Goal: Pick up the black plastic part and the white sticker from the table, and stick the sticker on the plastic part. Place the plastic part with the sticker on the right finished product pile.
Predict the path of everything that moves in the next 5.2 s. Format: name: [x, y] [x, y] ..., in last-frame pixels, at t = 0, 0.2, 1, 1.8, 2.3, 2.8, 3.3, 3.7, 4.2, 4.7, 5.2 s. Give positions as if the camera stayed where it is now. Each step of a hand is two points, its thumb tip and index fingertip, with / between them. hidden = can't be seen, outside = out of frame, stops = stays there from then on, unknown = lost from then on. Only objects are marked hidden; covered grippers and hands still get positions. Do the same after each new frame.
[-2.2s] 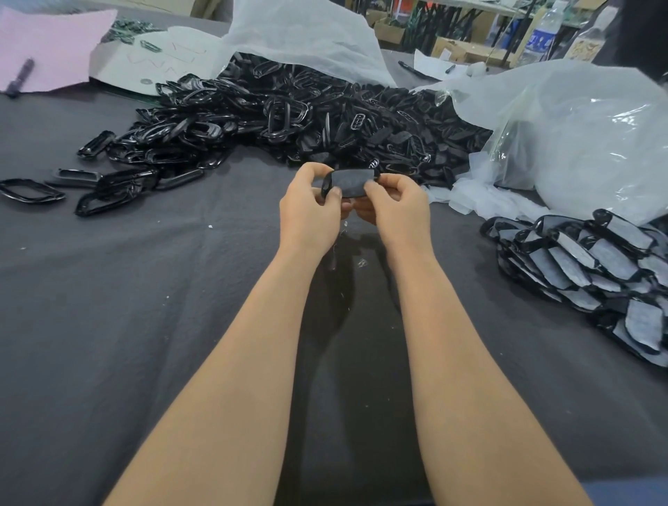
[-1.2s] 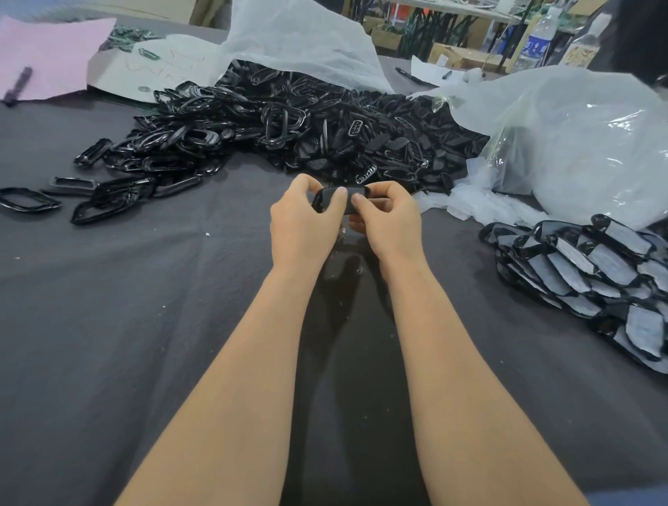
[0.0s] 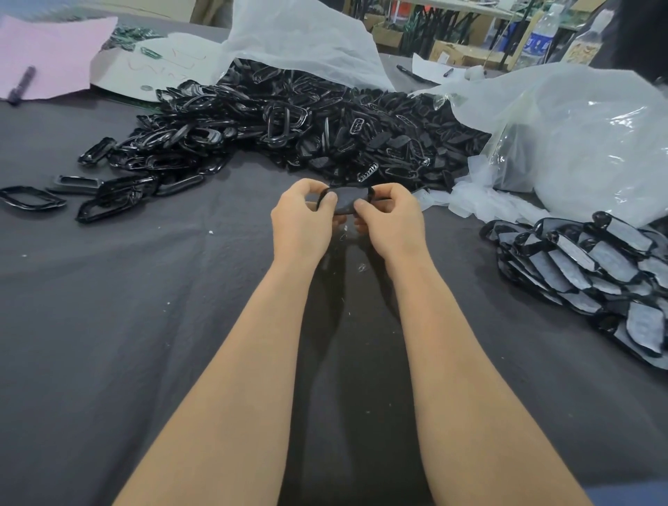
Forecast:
black plastic part with sticker: [347, 199] [348, 199] [528, 200] [573, 235] hidden hidden hidden hidden hidden hidden hidden
black plastic oval frame: hidden hidden hidden hidden hidden hidden hidden [283, 160] [314, 191] [306, 185] [308, 184]
small black plastic insert: hidden hidden hidden hidden hidden hidden hidden hidden hidden [369, 202] [353, 199]
left hand: [331, 192]/[331, 191] [336, 197]/[332, 186] [505, 194]/[504, 174] [558, 220]/[552, 209] [522, 183]/[517, 175] [235, 153]/[237, 142] [223, 148]/[222, 140] [236, 155]/[232, 143] [310, 177]/[316, 186] [291, 187]/[297, 175] [296, 189]/[299, 170]
right hand: [355, 202]/[361, 194] [357, 202]/[365, 195] [561, 200]/[556, 199] [608, 237]/[610, 234] [583, 214]/[585, 199] [277, 166]/[271, 160] [259, 150]/[275, 128] [280, 154]/[275, 165] [330, 196]/[317, 193] [369, 198]/[371, 185] [363, 203]/[361, 190]

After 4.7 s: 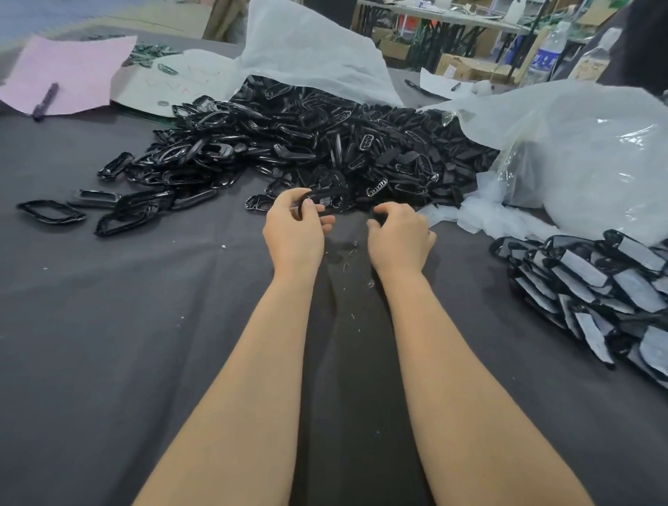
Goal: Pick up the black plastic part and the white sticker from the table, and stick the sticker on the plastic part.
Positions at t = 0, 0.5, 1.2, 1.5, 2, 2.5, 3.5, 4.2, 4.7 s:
black plastic oval frame: [316, 201] [318, 200] [323, 203] [327, 200] [346, 200] [350, 202] [346, 208] [333, 197] [331, 196]
small black plastic insert: [378, 217] [362, 214] [366, 195] [362, 198] [350, 201] [352, 202] [349, 208] [337, 196] [335, 195]
left hand: [301, 203]/[308, 191] [306, 205]/[310, 187] [307, 206]/[309, 189] [311, 201]/[315, 184] [340, 201]/[339, 184] [337, 197]/[340, 188] [334, 205]/[335, 195] [317, 199]/[322, 187] [316, 199]/[318, 187]
right hand: [377, 214]/[379, 200] [371, 219]/[370, 206] [373, 196]/[369, 191] [370, 203]/[382, 194] [362, 195]/[376, 191] [365, 198]/[370, 193] [396, 206]/[395, 214] [380, 201]/[392, 189] [392, 195]/[398, 194]

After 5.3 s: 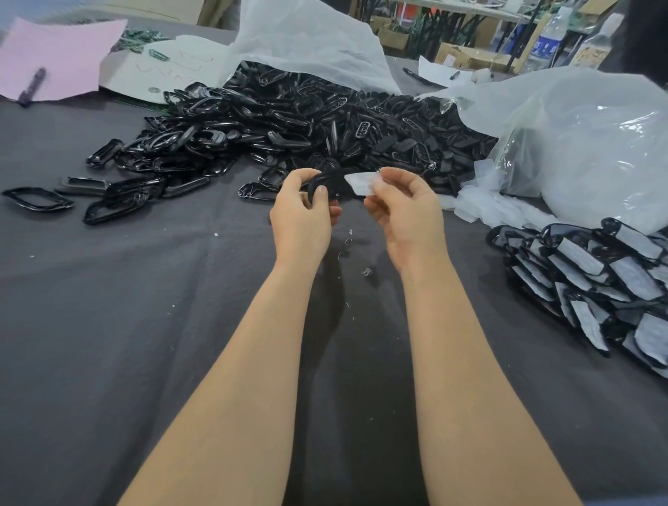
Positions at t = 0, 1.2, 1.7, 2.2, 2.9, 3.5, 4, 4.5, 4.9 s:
black plastic oval frame: [330, 185] [357, 185] [357, 186] [352, 189] stops
white translucent sticker: [363, 184] [360, 186] [366, 184] [354, 189] stops
left hand: [315, 189]/[321, 174] [341, 187]/[351, 172] [346, 180]/[350, 173] [343, 195]/[344, 179] [346, 186]/[344, 180] [341, 186]/[340, 182] [338, 187]/[336, 181] [342, 192]/[337, 178] [338, 195]/[341, 178]
right hand: [375, 178]/[378, 172] [369, 180]/[384, 178] [372, 182]/[370, 185] [368, 182]/[364, 185] [373, 179]/[370, 182] [368, 185]/[368, 184] [364, 186]/[359, 188] [355, 192]/[354, 189] [369, 192]/[356, 195]

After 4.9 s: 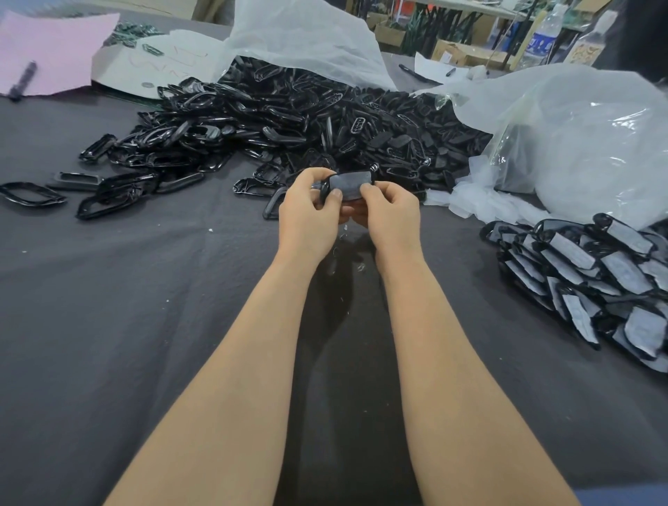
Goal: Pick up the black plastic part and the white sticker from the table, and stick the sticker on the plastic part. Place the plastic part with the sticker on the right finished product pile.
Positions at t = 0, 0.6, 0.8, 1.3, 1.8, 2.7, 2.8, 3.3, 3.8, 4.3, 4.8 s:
black plastic oval frame: [348, 186] [349, 190] [347, 190] [343, 194] [350, 196] [353, 187] [377, 183] [581, 233] [586, 236] [575, 247] [575, 247]
white translucent sticker: [350, 185] [350, 189] [348, 190] [347, 194] [351, 196] [355, 187] [377, 183] [581, 233] [589, 235] [575, 247] [575, 247]
black plastic oval frame: [273, 204] [273, 204] [273, 204] [273, 204] [273, 204] [273, 204] [273, 204] [273, 204] [273, 204] [298, 199] [305, 195]
left hand: [333, 191]/[336, 174] [335, 193]/[341, 177] [335, 193]/[341, 178] [331, 183]/[333, 186] [336, 187]/[340, 189] [340, 191]/[343, 170] [359, 187]/[366, 166] [558, 222]/[543, 212] [542, 209]/[522, 191] [261, 164]/[257, 153] [275, 166]/[275, 157]
right hand: [364, 188]/[351, 190] [363, 185]/[362, 183] [365, 183]/[362, 182] [358, 184]/[357, 182] [356, 191]/[357, 187] [363, 191]/[372, 171] [385, 190]/[394, 168] [613, 236]/[616, 234] [592, 231]/[606, 213] [287, 192]/[311, 201] [318, 192]/[311, 201]

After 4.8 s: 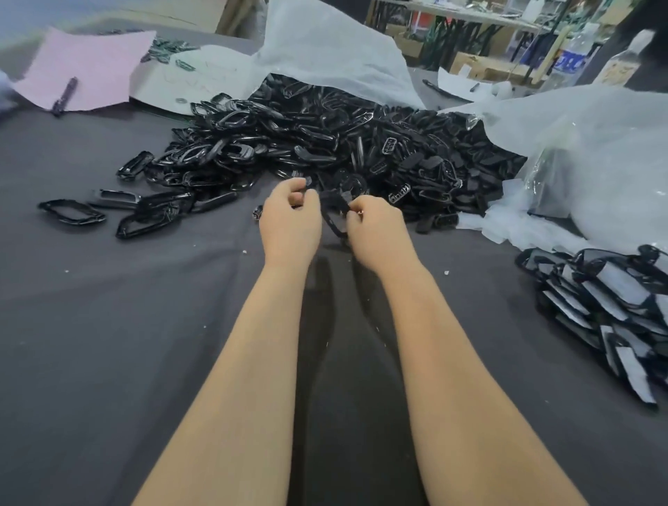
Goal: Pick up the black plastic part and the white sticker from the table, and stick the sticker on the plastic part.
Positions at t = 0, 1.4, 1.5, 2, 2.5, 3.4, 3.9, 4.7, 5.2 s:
black plastic oval frame: [335, 216] [357, 210] [371, 215] [379, 214] [380, 220] [393, 208] [372, 207] [372, 212] [379, 216]
small black plastic insert: hidden [401, 205] [389, 212] [387, 216] [385, 222] [399, 209] [378, 208] hidden hidden
white translucent sticker: hidden hidden hidden hidden hidden [468, 215] [438, 202] [384, 210] [387, 217]
left hand: [309, 188]/[309, 179] [350, 209]/[359, 197] [361, 208]/[370, 202] [374, 215]/[380, 201] [370, 216]/[375, 206] [382, 213]/[386, 201] [363, 212]/[366, 199] [370, 213]/[371, 199] [372, 212]/[376, 197]
right hand: [351, 215]/[343, 223] [417, 208]/[413, 197] [406, 214]/[403, 207] [400, 212]/[403, 209] [395, 214]/[402, 215] [452, 237]/[461, 213] [444, 207]/[455, 187] [399, 210]/[400, 211] [401, 216]/[401, 214]

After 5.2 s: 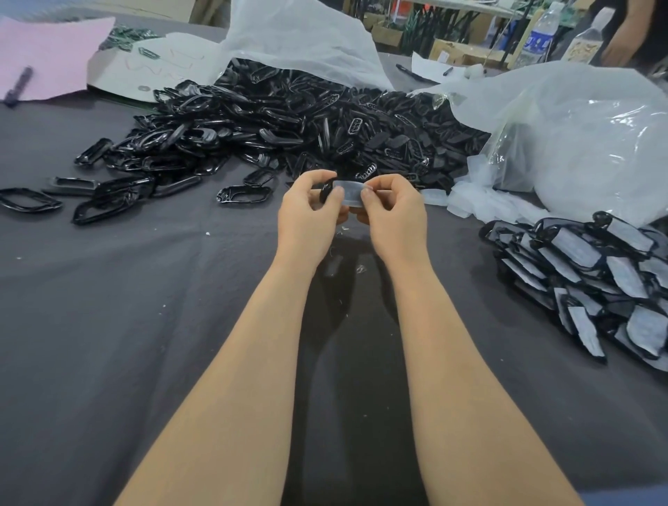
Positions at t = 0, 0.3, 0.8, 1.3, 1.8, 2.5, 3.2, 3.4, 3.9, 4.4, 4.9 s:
black plastic oval frame: [344, 194] [346, 193] [348, 195] [347, 201] [347, 198] [351, 199] [348, 193] [347, 194] [328, 191] [339, 186] [344, 191]
white translucent sticker: [350, 193] [351, 193] [352, 194] [350, 200] [350, 197] [354, 198] [349, 192] [349, 192] [336, 184] [347, 184] [354, 190]
left hand: [335, 189]/[337, 174] [334, 193]/[335, 175] [337, 195]/[336, 180] [343, 198]/[335, 193] [344, 198]/[345, 189] [346, 197]/[347, 191] [341, 192]/[342, 187] [342, 193]/[343, 188] [326, 183]/[328, 180] [339, 180]/[340, 173] [343, 187]/[348, 180]
right hand: [364, 192]/[362, 189] [363, 189]/[375, 176] [368, 189]/[362, 191] [366, 188]/[365, 191] [360, 196]/[358, 190] [366, 191]/[364, 193] [364, 185]/[371, 172] [364, 188]/[366, 178] [348, 187]/[356, 187] [362, 180]/[361, 178] [363, 189]/[365, 193]

